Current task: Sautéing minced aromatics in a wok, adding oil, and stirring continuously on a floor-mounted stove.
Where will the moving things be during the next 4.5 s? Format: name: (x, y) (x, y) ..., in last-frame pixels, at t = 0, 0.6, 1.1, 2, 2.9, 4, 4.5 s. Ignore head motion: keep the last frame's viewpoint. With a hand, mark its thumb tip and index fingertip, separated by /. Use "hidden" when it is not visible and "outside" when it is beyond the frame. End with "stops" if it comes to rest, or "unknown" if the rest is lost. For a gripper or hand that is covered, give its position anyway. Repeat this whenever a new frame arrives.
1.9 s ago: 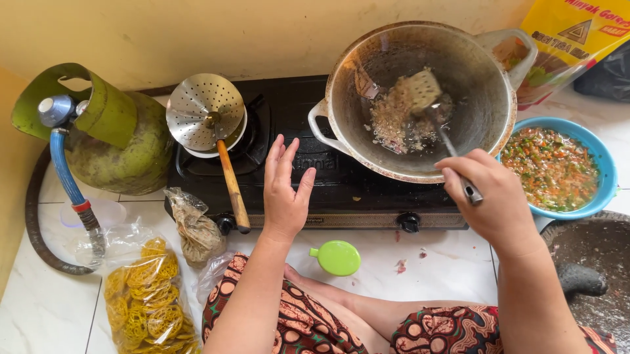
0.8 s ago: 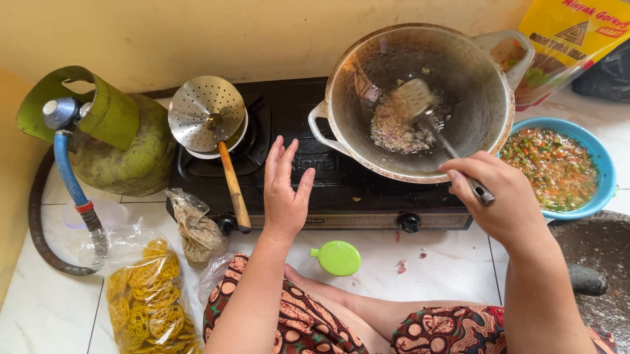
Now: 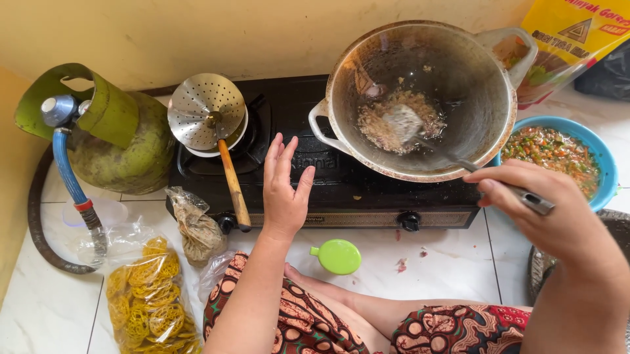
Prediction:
metal slotted spatula: (463, 162) (477, 162) (465, 163) (481, 144) (473, 137) (492, 132) (487, 131)
right hand: (484, 189)/(475, 178) (504, 190)/(492, 183) (487, 190)/(475, 178) (498, 179)/(488, 167) (489, 174)/(477, 162) (527, 165)/(516, 157) (520, 163)/(510, 152)

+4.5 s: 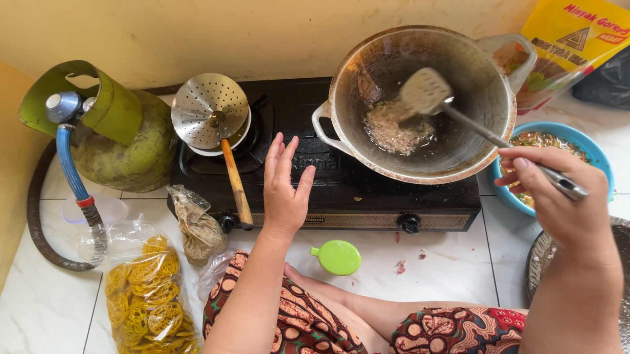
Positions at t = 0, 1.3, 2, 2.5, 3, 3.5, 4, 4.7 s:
metal slotted spatula: (486, 134) (471, 138) (456, 143) (481, 149) (484, 164) (456, 163) (435, 152) (486, 142)
right hand: (518, 165)/(508, 154) (493, 154)/(482, 150) (476, 154)/(463, 154) (515, 154)/(501, 155) (521, 166)/(503, 173) (483, 174)/(470, 173) (439, 172)/(436, 169) (495, 188)/(491, 174)

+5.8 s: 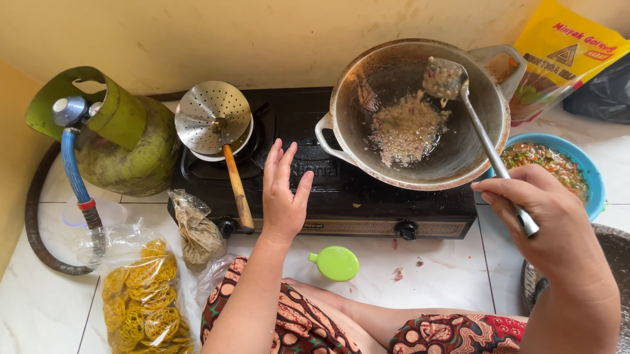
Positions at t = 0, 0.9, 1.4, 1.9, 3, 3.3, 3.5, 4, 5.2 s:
metal slotted spatula: (484, 141) (459, 149) (462, 157) (460, 159) (456, 146) (481, 149) (460, 168) (455, 153) (473, 146)
right hand: (491, 204)/(482, 191) (467, 180)/(465, 177) (477, 180)/(470, 182) (478, 180)/(469, 181) (485, 172)/(475, 170) (486, 188)/(484, 179) (483, 192)/(476, 194) (464, 189)/(462, 183) (481, 164)/(489, 152)

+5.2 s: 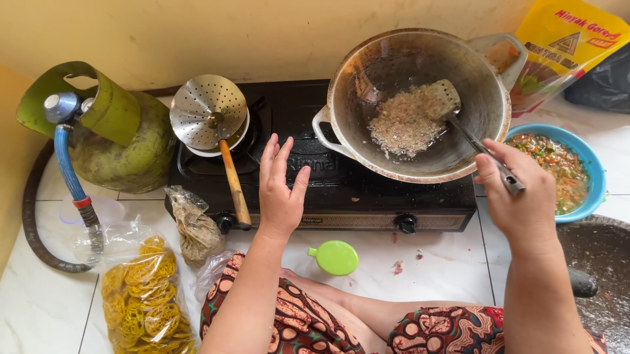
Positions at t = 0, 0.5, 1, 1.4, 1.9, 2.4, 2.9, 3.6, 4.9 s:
metal slotted spatula: (471, 139) (470, 160) (465, 164) (448, 168) (428, 156) (439, 147) (467, 163) (458, 154) (471, 137)
left hand: (307, 169)/(292, 142) (308, 170)/(293, 143) (308, 170)/(293, 143) (308, 170)/(292, 143) (307, 170)/(292, 143) (308, 171)/(293, 144) (309, 170)/(293, 144) (308, 170)/(292, 143) (313, 202)/(301, 177)
right hand: (479, 157)/(487, 144) (501, 163)/(489, 159) (491, 167)/(482, 166) (471, 177)/(462, 169) (440, 179)/(440, 164) (446, 170)/(450, 155) (491, 169)/(487, 167) (475, 169)/(474, 164) (506, 190)/(507, 170)

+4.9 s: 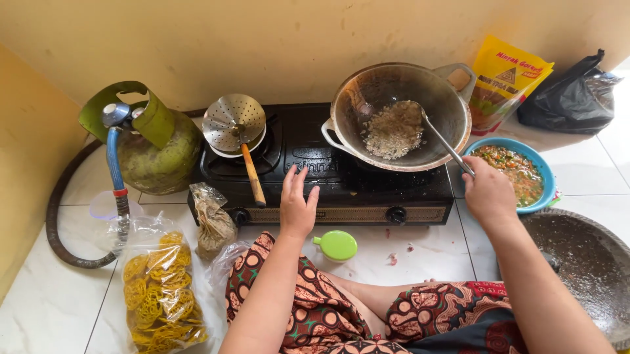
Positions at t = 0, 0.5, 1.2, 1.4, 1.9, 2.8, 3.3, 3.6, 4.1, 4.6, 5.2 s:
metal slotted spatula: (438, 136) (419, 150) (432, 128) (426, 143) (423, 141) (430, 144) (432, 131) (426, 132) (429, 132) (423, 133) (433, 131)
right hand: (468, 174)/(467, 160) (454, 185)/(447, 173) (455, 174)/(454, 162) (448, 182)/(446, 172) (445, 178)/(442, 168) (456, 182)/(456, 173) (450, 175)/(447, 162) (455, 177)/(449, 163) (464, 177)/(457, 163) (460, 179)/(454, 165) (458, 177)/(457, 165)

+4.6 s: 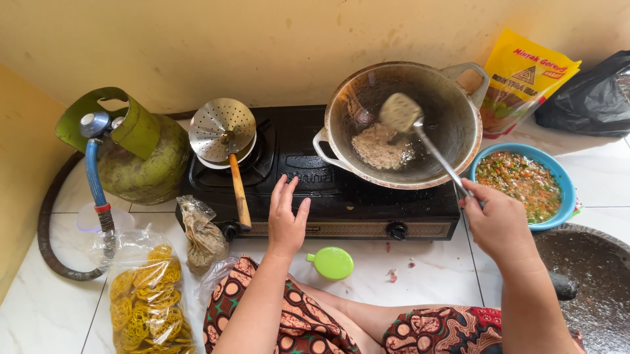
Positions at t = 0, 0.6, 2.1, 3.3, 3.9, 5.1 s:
metal slotted spatula: (430, 146) (442, 142) (454, 147) (413, 154) (414, 156) (444, 145)
right hand: (471, 200)/(464, 182) (469, 196)/(468, 181) (480, 198)/(478, 183) (448, 201)/(440, 185) (459, 204)/(447, 189) (476, 197)/(472, 182)

